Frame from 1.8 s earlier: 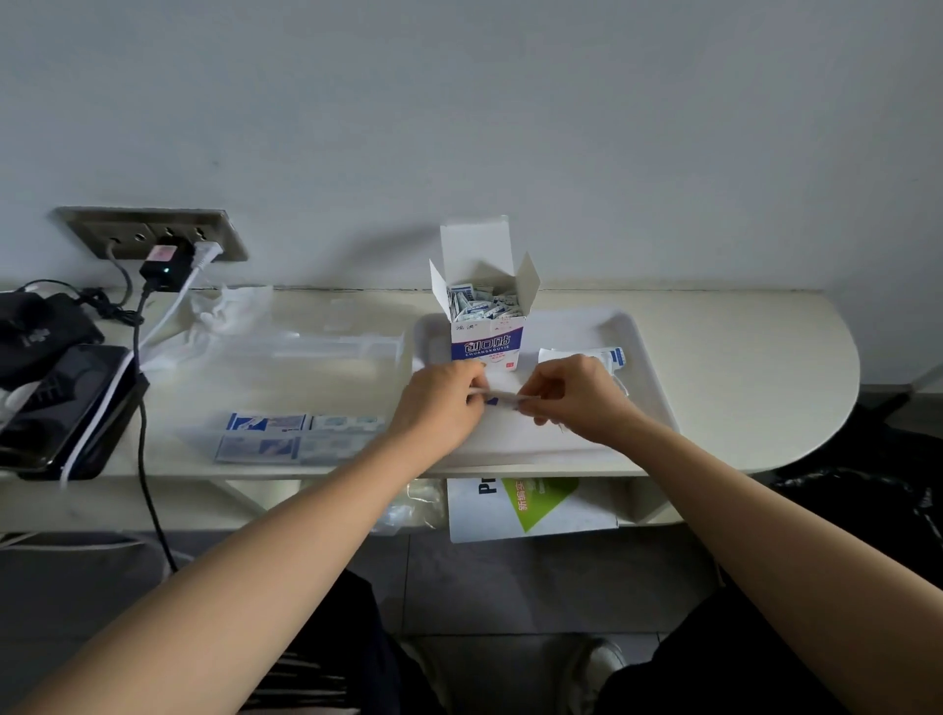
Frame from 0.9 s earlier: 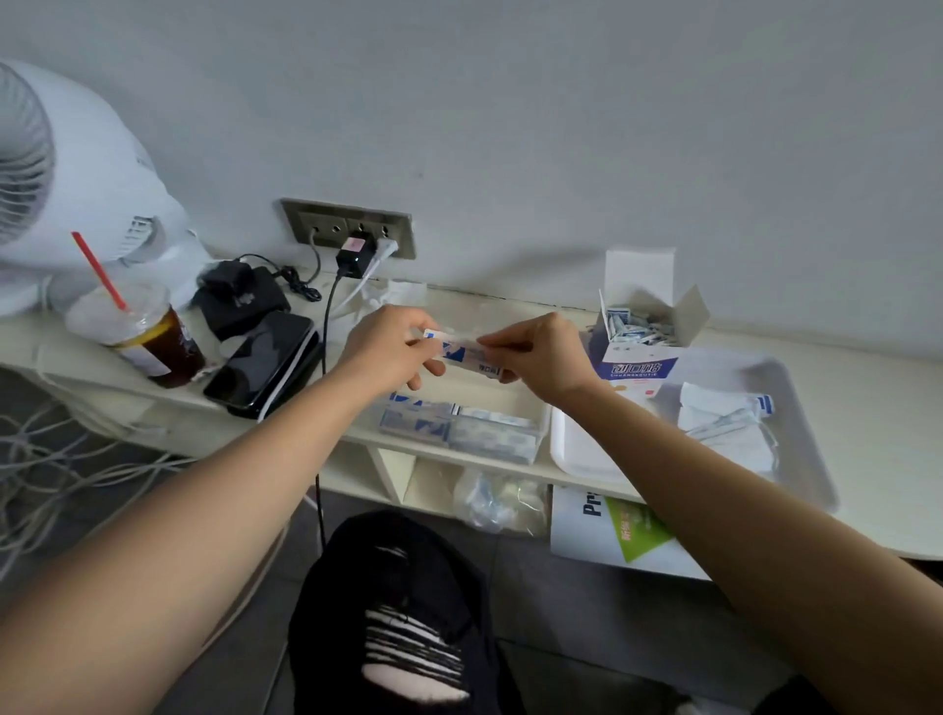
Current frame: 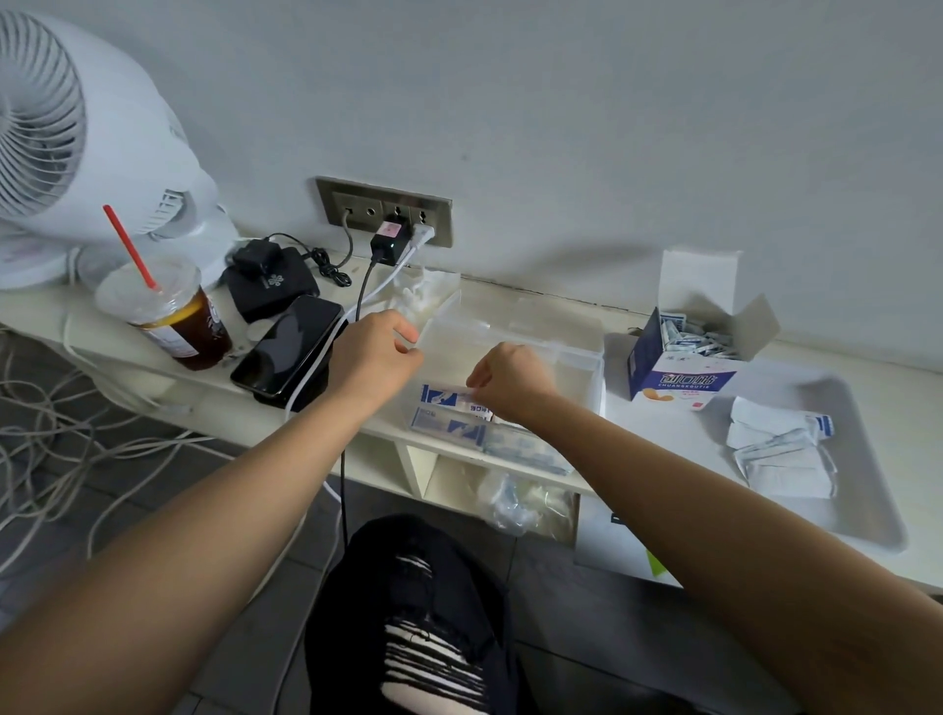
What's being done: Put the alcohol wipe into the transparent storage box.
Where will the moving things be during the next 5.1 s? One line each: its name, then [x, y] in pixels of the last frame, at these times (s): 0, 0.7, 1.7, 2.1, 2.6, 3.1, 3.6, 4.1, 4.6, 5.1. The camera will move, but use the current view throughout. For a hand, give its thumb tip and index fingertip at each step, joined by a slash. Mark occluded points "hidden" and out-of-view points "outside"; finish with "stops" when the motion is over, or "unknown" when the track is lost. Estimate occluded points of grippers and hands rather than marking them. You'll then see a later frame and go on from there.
blue and white wipe packet: [775, 447] [775, 447] [775, 447] [789, 466] [794, 469] [781, 466] [739, 466] [730, 471] [669, 392] [517, 355]
left hand: [413, 346]/[414, 335] [448, 318]/[452, 302] [745, 467]/[750, 445] [752, 478]/[759, 458] [793, 444]/[770, 472] [751, 468]/[757, 458] [710, 466]/[713, 449] [694, 465]/[698, 462] [633, 394]/[638, 394] [479, 337]/[489, 337]
right hand: [483, 391]/[469, 389] [504, 369]/[491, 365] [792, 483]/[786, 445] [786, 486]/[786, 438] [795, 475]/[814, 471] [787, 455]/[786, 455] [759, 482]/[755, 467] [754, 482]/[749, 472] [693, 403]/[705, 399] [548, 356]/[551, 351]

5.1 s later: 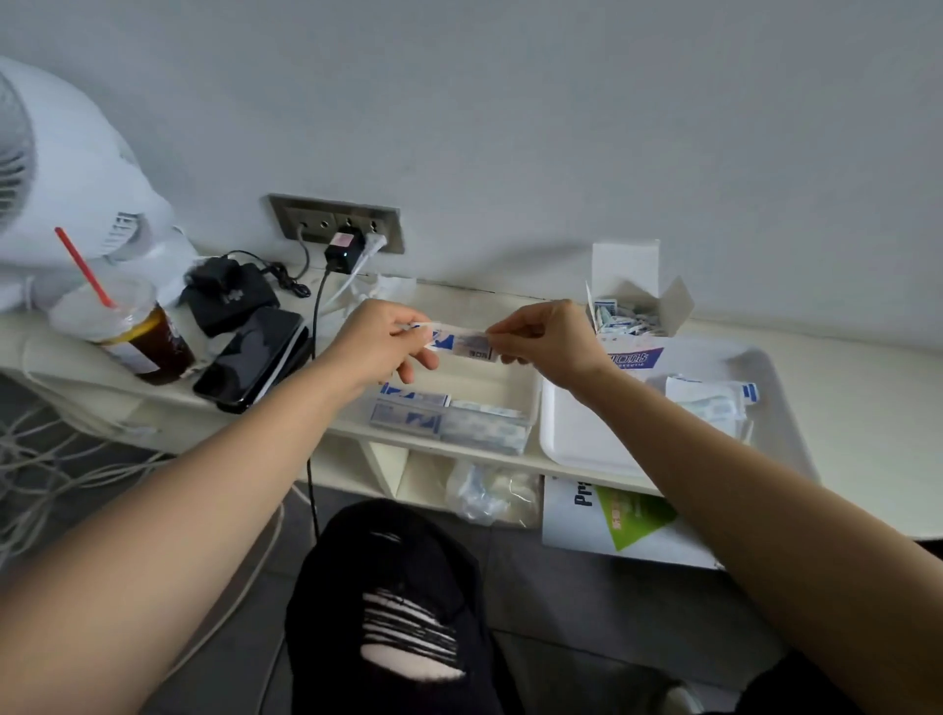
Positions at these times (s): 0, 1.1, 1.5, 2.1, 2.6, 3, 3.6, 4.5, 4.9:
blue and white wipe packet: [461, 343] [419, 382] [420, 381] [431, 378] stops
pale patterned wipe packet: hidden [698, 410] [698, 410] [698, 410] [698, 410] [698, 416] [730, 402] [787, 390] [788, 393]
left hand: [426, 330]/[436, 330] [365, 354]/[366, 343] [366, 353]/[367, 344] [429, 318]/[420, 301] [660, 408]/[669, 402] [663, 422]/[666, 391] [673, 421]/[675, 415] [688, 426]/[723, 382] [704, 428]/[706, 401]
right hand: [490, 343]/[493, 338] [452, 380]/[449, 382] [456, 381]/[460, 380] [493, 325]/[473, 327] [727, 413]/[708, 398] [708, 425]/[709, 409] [755, 414]/[752, 417] [791, 408]/[786, 390] [792, 412]/[785, 394]

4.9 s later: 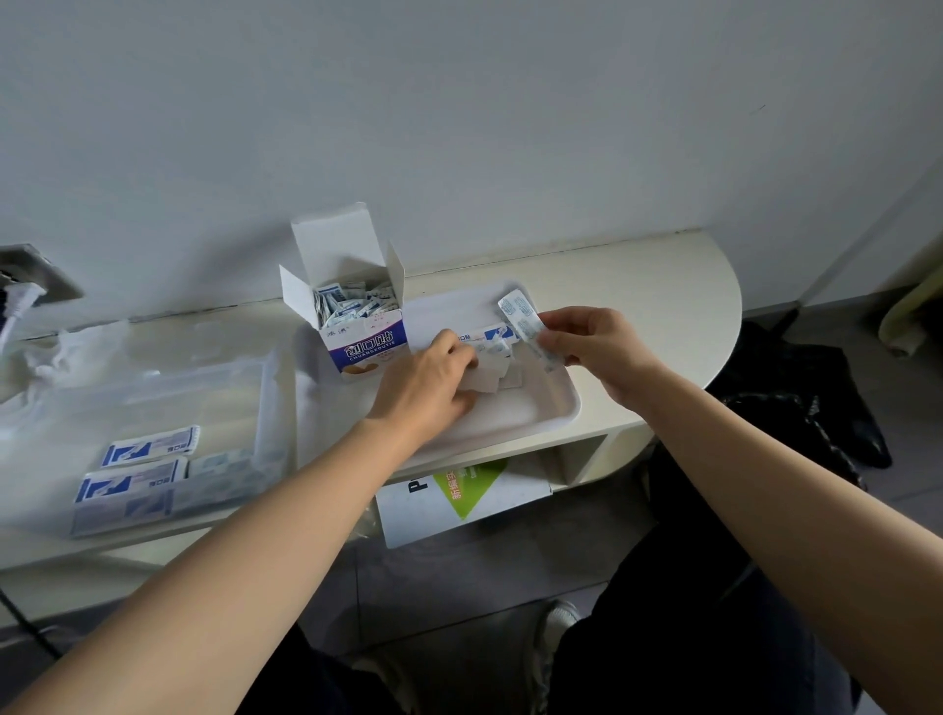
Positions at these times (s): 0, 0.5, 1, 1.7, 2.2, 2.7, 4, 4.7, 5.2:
pale patterned wipe packet: [529, 326] [540, 333] [530, 335] [474, 369] [452, 368] [427, 399] [288, 368] [183, 440] [242, 458]
pale patterned wipe packet: [485, 372] [494, 368] [459, 369] [458, 387] [443, 378] [429, 400] [299, 366] [193, 438] [248, 458]
left hand: [473, 384]/[471, 356] [484, 375]/[480, 345] [461, 346]/[470, 365] [460, 362]/[471, 355] [433, 356]/[469, 357] [405, 411]/[410, 397] [271, 351]/[284, 346] [189, 426]/[198, 426] [244, 445]/[248, 443]
right hand: [540, 342]/[533, 325] [550, 345]/[541, 329] [539, 347]/[531, 335] [479, 381]/[474, 375] [462, 377]/[459, 385] [450, 407]/[443, 396] [326, 356]/[323, 341] [248, 394]/[233, 386] [261, 413]/[246, 401]

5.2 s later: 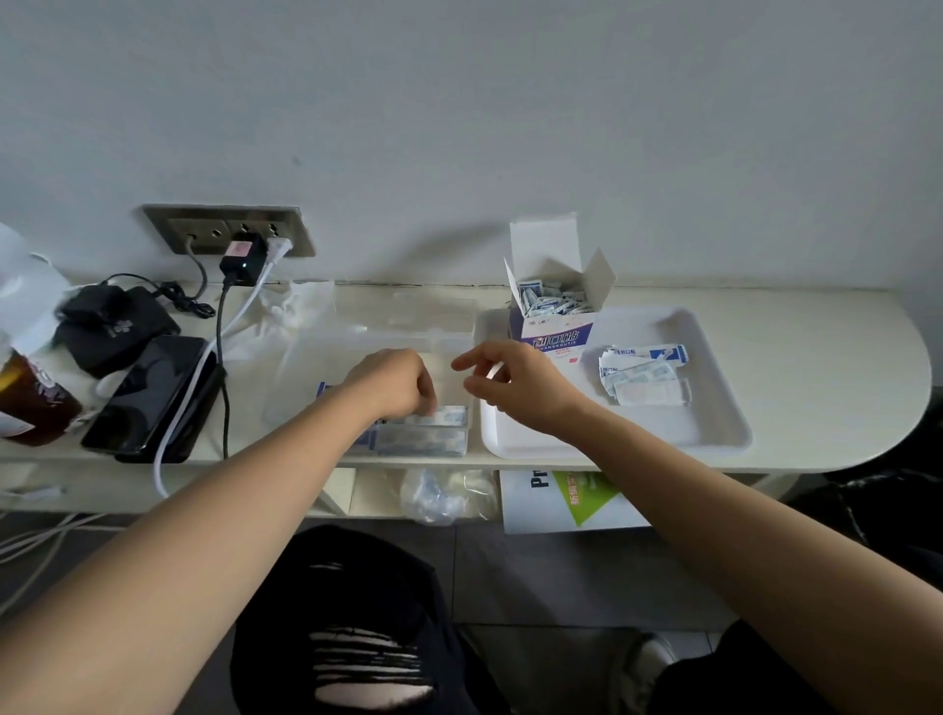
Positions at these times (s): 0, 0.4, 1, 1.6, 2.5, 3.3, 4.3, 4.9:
blue and white wipe packet: hidden hidden [646, 377] [675, 362] [681, 357] [645, 385] [646, 389] [642, 380]
left hand: [433, 404]/[434, 403] [453, 341]/[454, 354] [608, 394]/[620, 370] [620, 395]/[620, 370] [618, 428]/[626, 388] [612, 428]/[620, 403] [601, 378]/[608, 363] [620, 385]/[613, 365]
right hand: [467, 379]/[454, 366] [517, 359]/[506, 361] [657, 407]/[655, 391] [685, 364]/[676, 364] [683, 364]/[677, 365] [658, 406]/[651, 384] [655, 400]/[655, 388] [656, 396]/[650, 380]

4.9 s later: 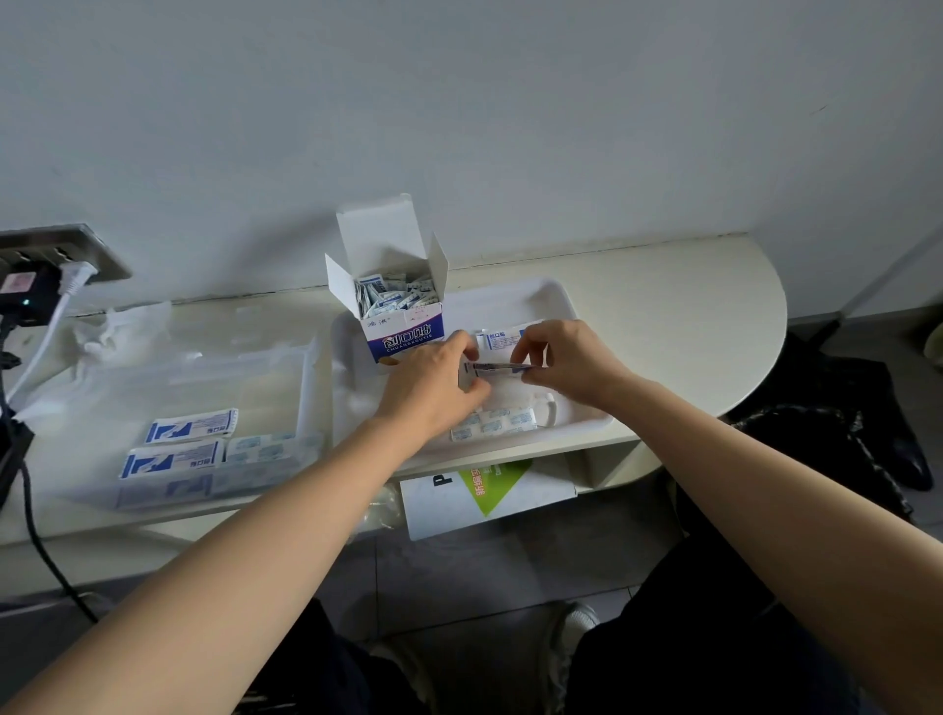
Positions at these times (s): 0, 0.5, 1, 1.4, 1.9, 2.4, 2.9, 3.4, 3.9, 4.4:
blue and white wipe packet: [498, 369] [504, 372] [487, 369] [395, 368] [222, 383] [183, 418] [185, 428] [173, 430] [190, 424] [190, 424]
left hand: [483, 375]/[476, 354] [480, 378]/[489, 368] [460, 375]/[458, 381] [359, 372]/[358, 369] [175, 384]/[179, 372] [81, 414]/[60, 401] [79, 425]/[75, 411] [84, 426]/[76, 413] [95, 352]/[77, 330] [449, 405]/[455, 380]
right hand: [525, 379]/[516, 364] [532, 381]/[529, 371] [518, 362]/[519, 356] [429, 361]/[433, 356] [269, 376]/[264, 367] [230, 400]/[214, 399] [218, 412]/[221, 408] [228, 411]/[222, 416] [219, 362]/[196, 365] [504, 392]/[486, 388]

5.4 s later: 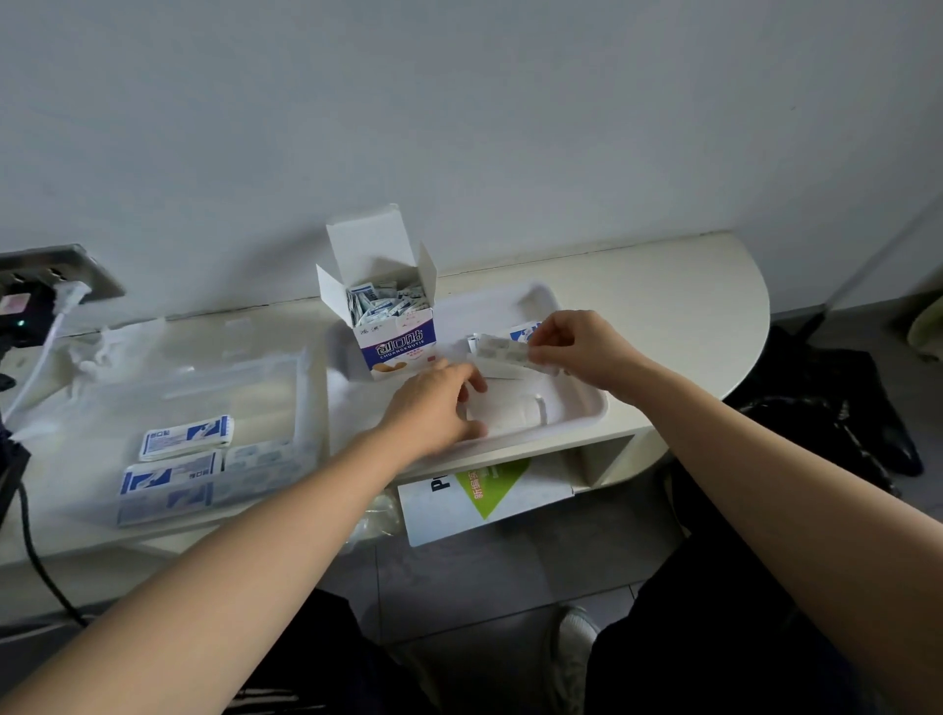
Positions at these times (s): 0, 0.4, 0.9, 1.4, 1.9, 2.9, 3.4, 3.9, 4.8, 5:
blue and white wipe packet: [508, 352] [523, 351] [535, 339] [531, 353] [529, 369] [496, 383] [477, 388] [471, 400] [286, 386] [208, 401]
blue and white wipe packet: [504, 417] [507, 419] [502, 397] [507, 411] [514, 421] [488, 390] [477, 390] [472, 401] [297, 385] [222, 399]
left hand: [487, 429]/[483, 391] [488, 405]/[490, 402] [482, 389]/[489, 387] [507, 427]/[499, 396] [499, 428]/[498, 408] [504, 377]/[484, 390] [474, 407]/[465, 396] [443, 414]/[444, 400] [259, 390]/[251, 392] [176, 407]/[166, 410]
right hand: [532, 356]/[531, 349] [542, 357]/[542, 350] [556, 343]/[556, 340] [552, 357]/[548, 350] [557, 366]/[544, 358] [498, 400]/[503, 391] [487, 409]/[490, 377] [507, 403]/[493, 390] [332, 372]/[332, 362] [255, 381]/[255, 372]

